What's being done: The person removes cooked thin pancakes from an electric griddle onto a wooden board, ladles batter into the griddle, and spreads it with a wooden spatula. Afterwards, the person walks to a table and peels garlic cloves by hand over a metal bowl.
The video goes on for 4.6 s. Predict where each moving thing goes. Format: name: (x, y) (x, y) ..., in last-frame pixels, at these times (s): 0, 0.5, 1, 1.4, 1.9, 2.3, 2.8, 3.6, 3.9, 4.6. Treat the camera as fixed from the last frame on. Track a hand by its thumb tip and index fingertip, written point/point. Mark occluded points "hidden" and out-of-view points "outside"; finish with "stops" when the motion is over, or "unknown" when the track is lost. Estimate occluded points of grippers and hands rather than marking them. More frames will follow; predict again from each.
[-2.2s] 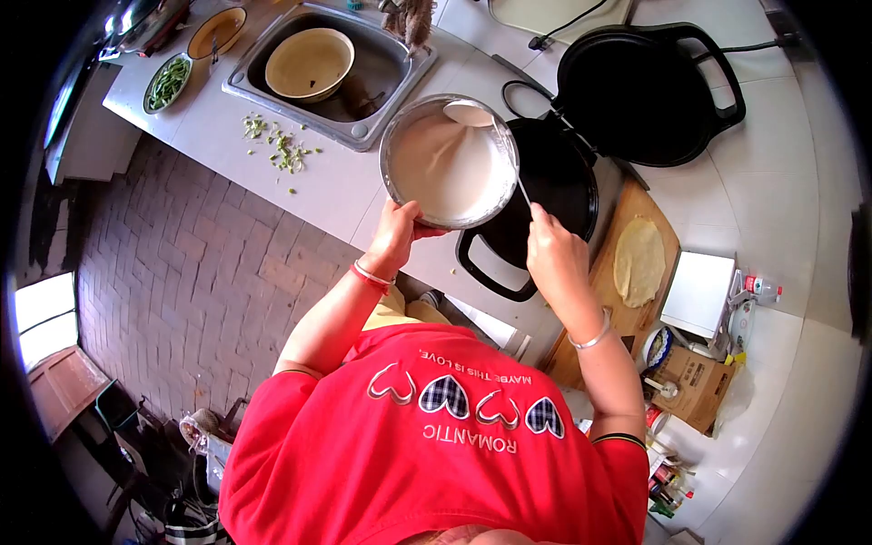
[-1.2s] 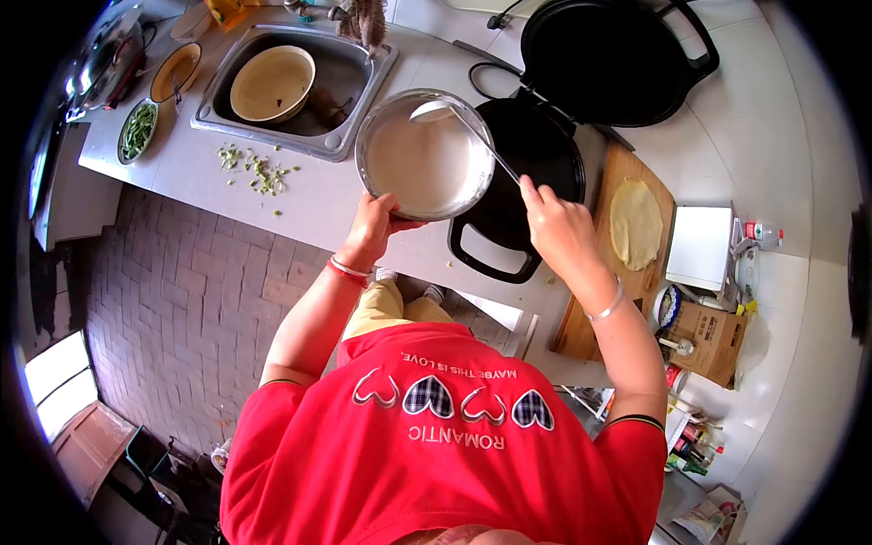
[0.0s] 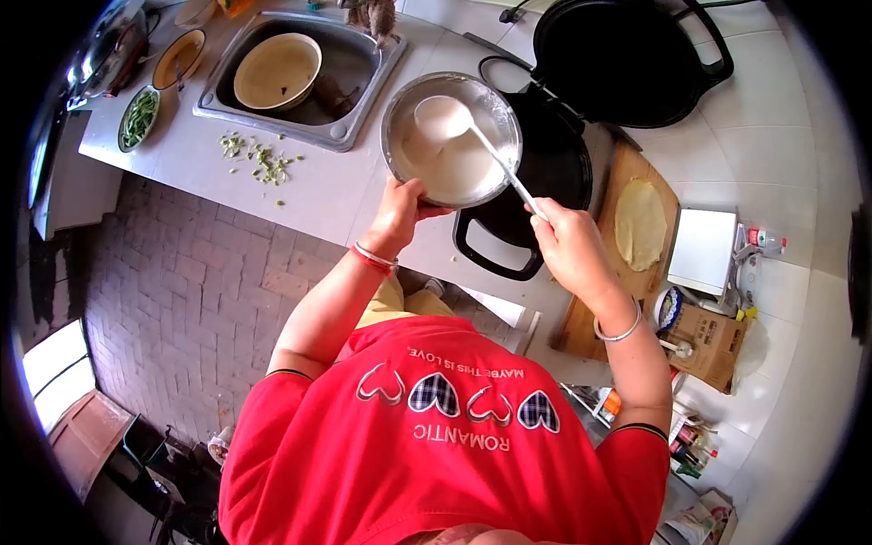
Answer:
metal batter bowl: (451, 140) (460, 141) (460, 144) (465, 147) (457, 139) (470, 145) (482, 138) (477, 142) (475, 137) (484, 152)
long metal ladle: (496, 157) (482, 163) (516, 195) (529, 155) (507, 199) (512, 183) (528, 160) (557, 165) (534, 168) (534, 210)
left hand: (428, 182)/(440, 165) (439, 179)/(452, 167) (434, 188)/(449, 171) (439, 187)/(456, 179) (440, 173)/(448, 162) (445, 186)/(453, 164) (455, 177)/(471, 167) (451, 179)/(467, 171) (451, 172)/(465, 162) (459, 188)/(470, 171)
right hand: (536, 218)/(534, 210) (508, 212)/(505, 208) (554, 255)/(546, 254) (563, 230)/(561, 207) (534, 238)/(525, 241) (550, 242)/(540, 241) (551, 228)/(549, 212) (585, 248)/(585, 228) (554, 233)/(553, 218) (568, 247)/(569, 259)

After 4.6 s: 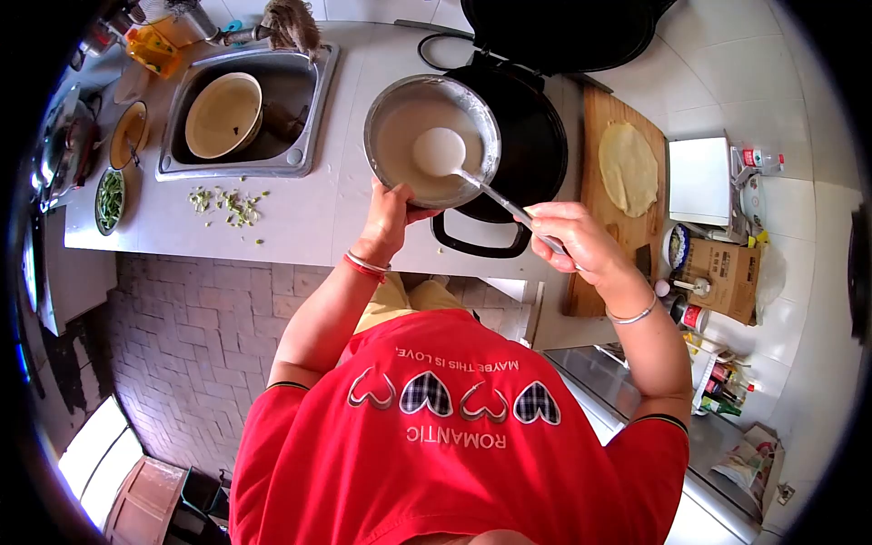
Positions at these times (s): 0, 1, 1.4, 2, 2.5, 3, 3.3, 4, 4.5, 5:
metal batter bowl: (432, 142) (431, 127) (409, 143) (414, 147) (444, 140) (449, 144) (446, 153) (463, 142) (458, 139) (418, 142)
long metal ladle: (492, 193) (609, 160) (566, 161) (560, 175) (597, 187) (520, 171) (510, 211) (555, 183) (570, 181) (582, 168)
left hand: (415, 187)/(424, 164) (413, 176)/(429, 165) (393, 196)/(409, 187) (403, 203)/(419, 191) (431, 186)/(442, 171) (438, 187)/(440, 171) (436, 193)/(439, 174) (448, 185)/(443, 171) (442, 180)/(449, 166) (401, 194)/(418, 184)
right hand: (538, 224)/(542, 237) (661, 200)/(644, 199) (594, 198)/(591, 200) (572, 237)/(576, 214) (625, 255)/(610, 242) (550, 224)/(547, 209) (550, 240)/(551, 249) (617, 225)/(601, 227) (636, 224)/(615, 222) (615, 205)/(604, 203)

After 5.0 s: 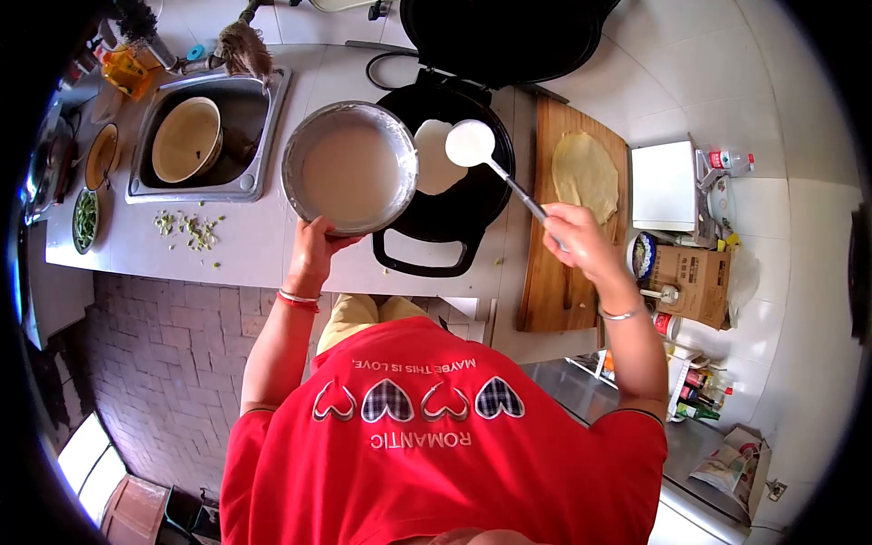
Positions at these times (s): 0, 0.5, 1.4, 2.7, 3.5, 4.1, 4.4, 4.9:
metal batter bowl: (349, 168) (336, 174) (379, 158) (398, 163) (337, 172) (321, 182) (326, 183) (346, 173)
long metal ladle: (512, 184) (507, 181) (484, 178) (468, 216) (513, 200) (492, 173) (490, 188) (498, 211)
left hand: (333, 220)/(350, 209) (322, 232)/(340, 220) (362, 212)/(373, 193) (374, 213)/(382, 198) (319, 230)/(337, 216) (307, 248)/(325, 234) (311, 249)/(328, 235) (331, 232)/(342, 215)
right hand: (548, 220)/(537, 218) (520, 260)/(524, 236) (522, 261)/(515, 241) (529, 254)/(510, 257) (551, 235)/(542, 238) (511, 235)/(512, 214) (506, 263)/(508, 240) (509, 272)/(511, 256)

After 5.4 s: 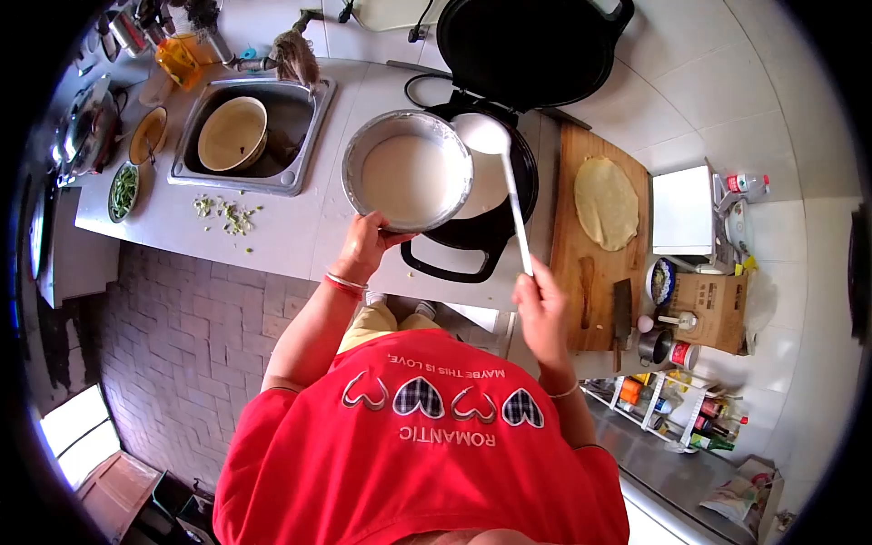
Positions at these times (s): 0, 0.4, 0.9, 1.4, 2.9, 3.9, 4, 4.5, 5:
metal batter bowl: (406, 172) (396, 166) (348, 197) (332, 225) (326, 204) stops
long metal ladle: (514, 198) (395, 196) (352, 243) (334, 262) (351, 245) stops
wooden spatula: (587, 292) (587, 292) (587, 292) (587, 292) (592, 289) (622, 287) (626, 289) (534, 200) (500, 161)
left hand: (386, 214)/(406, 211) (375, 220)/(395, 212) (331, 246)/(346, 236) (316, 275)/(325, 259) (309, 329)/(314, 337) (309, 358)/(310, 355) (310, 356)/(311, 353) (318, 353)/(319, 349) (320, 388)/(321, 385)
right hand: (522, 279)/(524, 254) (426, 261)/(419, 232) (414, 231)/(420, 204) (361, 207)/(372, 176) (583, 306)/(594, 296) (617, 302)/(610, 290) (622, 305)/(615, 291) (540, 223)/(542, 208) (506, 176)/(507, 164)

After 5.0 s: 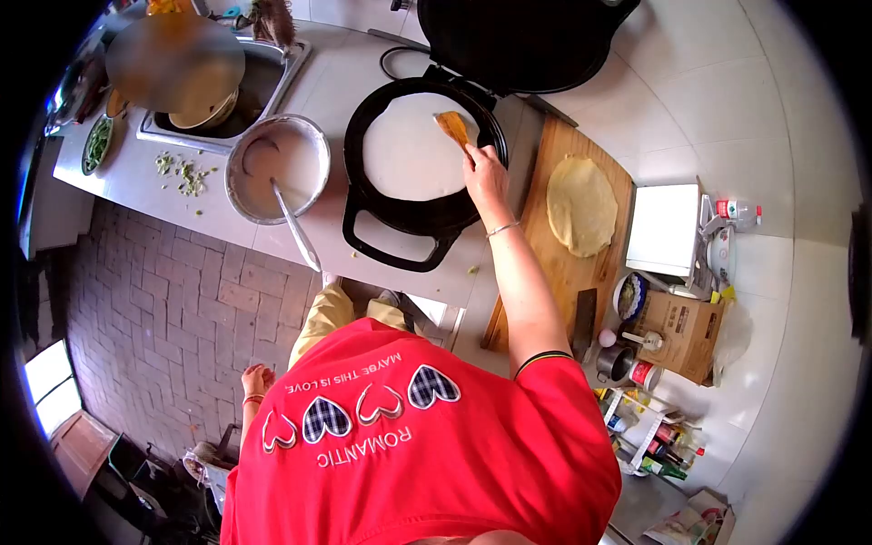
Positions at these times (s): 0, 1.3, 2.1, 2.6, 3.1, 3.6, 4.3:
wooden spatula: (463, 142) (458, 183) (427, 148) (416, 207) (393, 152) (413, 210) (452, 212)
left hand: (259, 363)/(259, 360) (263, 348)/(265, 346) (258, 335)/(260, 333) (260, 323)/(262, 321) (258, 333)/(260, 332) (261, 324)/(263, 323) (268, 343)/(270, 342)
right hand: (468, 159)/(471, 147) (463, 207)/(467, 192) (431, 168)/(437, 151) (427, 234)/(432, 213) (401, 172)/(409, 156) (426, 238)/(431, 217) (479, 228)/(472, 209)

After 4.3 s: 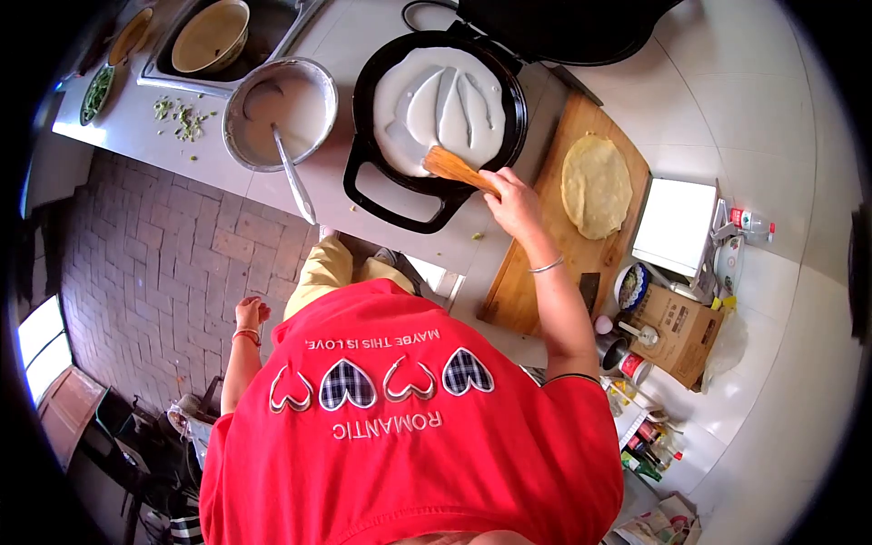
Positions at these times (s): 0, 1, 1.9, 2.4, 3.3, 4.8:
wooden spatula: (465, 173) (517, 143) (511, 92) (507, 110) (492, 45) (447, 28)
right hand: (491, 193)/(485, 173) (549, 142)/(535, 135) (528, 77)/(525, 77) (521, 93)/(521, 94) (508, 34)/(510, 37) (469, 17)/(467, 18)

